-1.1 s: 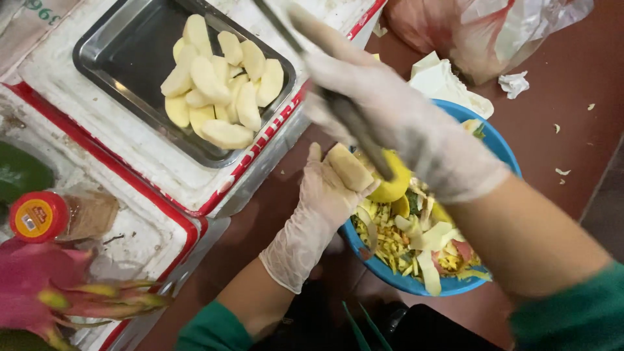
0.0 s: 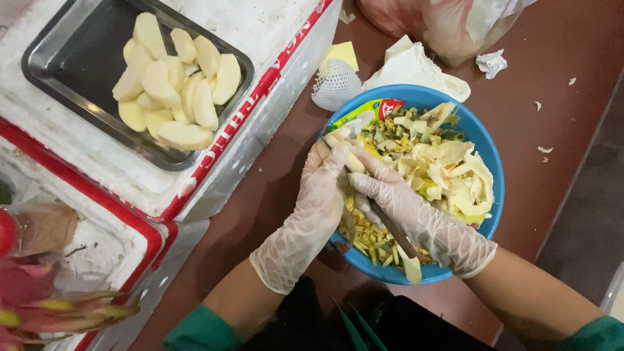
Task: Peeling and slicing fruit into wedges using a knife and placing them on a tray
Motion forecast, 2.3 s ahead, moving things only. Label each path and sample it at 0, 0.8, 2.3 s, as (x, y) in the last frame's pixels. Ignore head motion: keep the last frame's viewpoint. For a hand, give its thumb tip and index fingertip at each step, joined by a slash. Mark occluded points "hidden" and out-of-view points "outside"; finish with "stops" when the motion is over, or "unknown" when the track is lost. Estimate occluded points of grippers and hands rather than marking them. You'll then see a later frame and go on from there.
dark-handled knife: (369, 200) (447, 164) (490, 255)
peeled pale fruit wedge: (346, 154) (251, 114) hidden
left hand: (345, 144)/(343, 132) (242, 72)/(235, 77) (357, 210)/(403, 142)
right hand: (352, 177)/(349, 148) (456, 154)/(421, 98) (501, 247)/(493, 213)

